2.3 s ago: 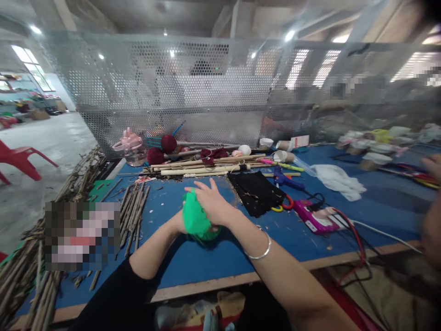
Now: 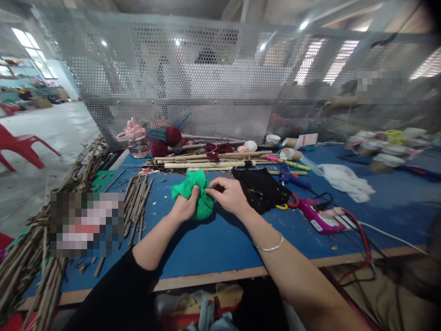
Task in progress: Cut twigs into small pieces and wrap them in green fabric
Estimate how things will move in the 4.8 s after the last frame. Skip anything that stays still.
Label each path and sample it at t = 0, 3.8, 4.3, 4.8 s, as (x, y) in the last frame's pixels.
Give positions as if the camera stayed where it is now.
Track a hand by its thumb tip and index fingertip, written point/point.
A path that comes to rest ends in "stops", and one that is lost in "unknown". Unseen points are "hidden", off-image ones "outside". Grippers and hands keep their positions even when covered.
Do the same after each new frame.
green fabric bundle: (196, 194) (215, 211) (201, 192) (206, 190)
left hand: (202, 189)/(205, 187) (225, 209)/(224, 199) (207, 160)/(198, 155) (209, 194)/(202, 181)

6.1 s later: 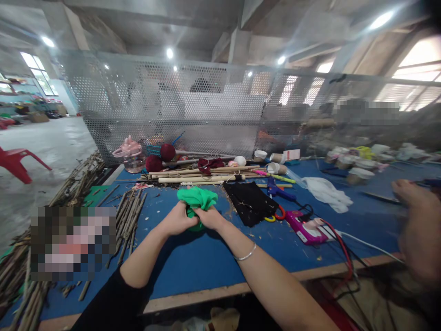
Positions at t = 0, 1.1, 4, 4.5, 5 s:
green fabric bundle: (196, 204) (181, 203) (180, 216) (181, 209) (207, 200)
left hand: (195, 218)/(199, 207) (188, 194)/(192, 194) (213, 205)/(218, 207) (214, 195)/(217, 195) (191, 196)/(192, 191)
right hand: (189, 204)/(185, 196) (194, 203)/(191, 206) unknown

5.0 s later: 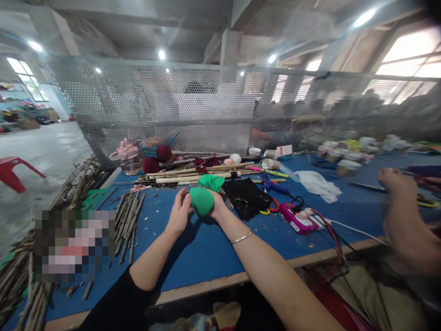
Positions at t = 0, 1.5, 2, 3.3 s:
green fabric bundle: (204, 197) (199, 225) (189, 202) (184, 199)
left hand: (188, 193)/(189, 189) (204, 236)/(211, 228) (199, 205)/(197, 201) (191, 195)/(193, 194)
right hand: (202, 186)/(196, 192) (187, 206)/(181, 215) (201, 187)/(203, 191) (193, 196)/(197, 184)

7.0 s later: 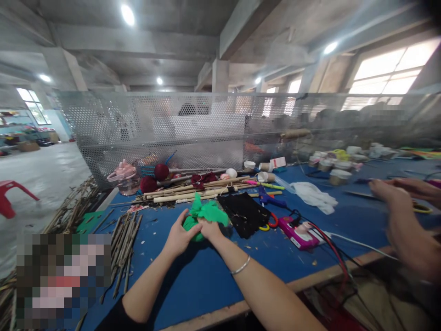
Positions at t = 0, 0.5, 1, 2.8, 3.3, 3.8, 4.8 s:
green fabric bundle: (203, 217) (198, 239) (201, 259) (186, 237) (197, 251) (197, 229) (187, 226)
left hand: (200, 225)/(189, 209) (202, 249)/(206, 235) (209, 248)/(215, 247) (186, 244)/(191, 245) (191, 256)/(193, 260) (189, 229)/(192, 231) (191, 216)/(192, 217)

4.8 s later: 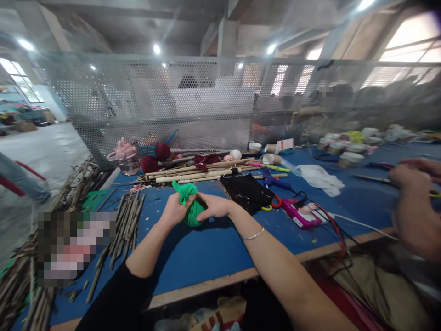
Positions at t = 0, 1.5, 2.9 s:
green fabric bundle: (191, 205) (201, 208) (193, 210)
left hand: (194, 195)/(195, 196) (189, 198)/(204, 206) (200, 210)/(199, 210)
right hand: (196, 222)/(185, 201) (199, 186)/(197, 188) (195, 197)/(193, 200)

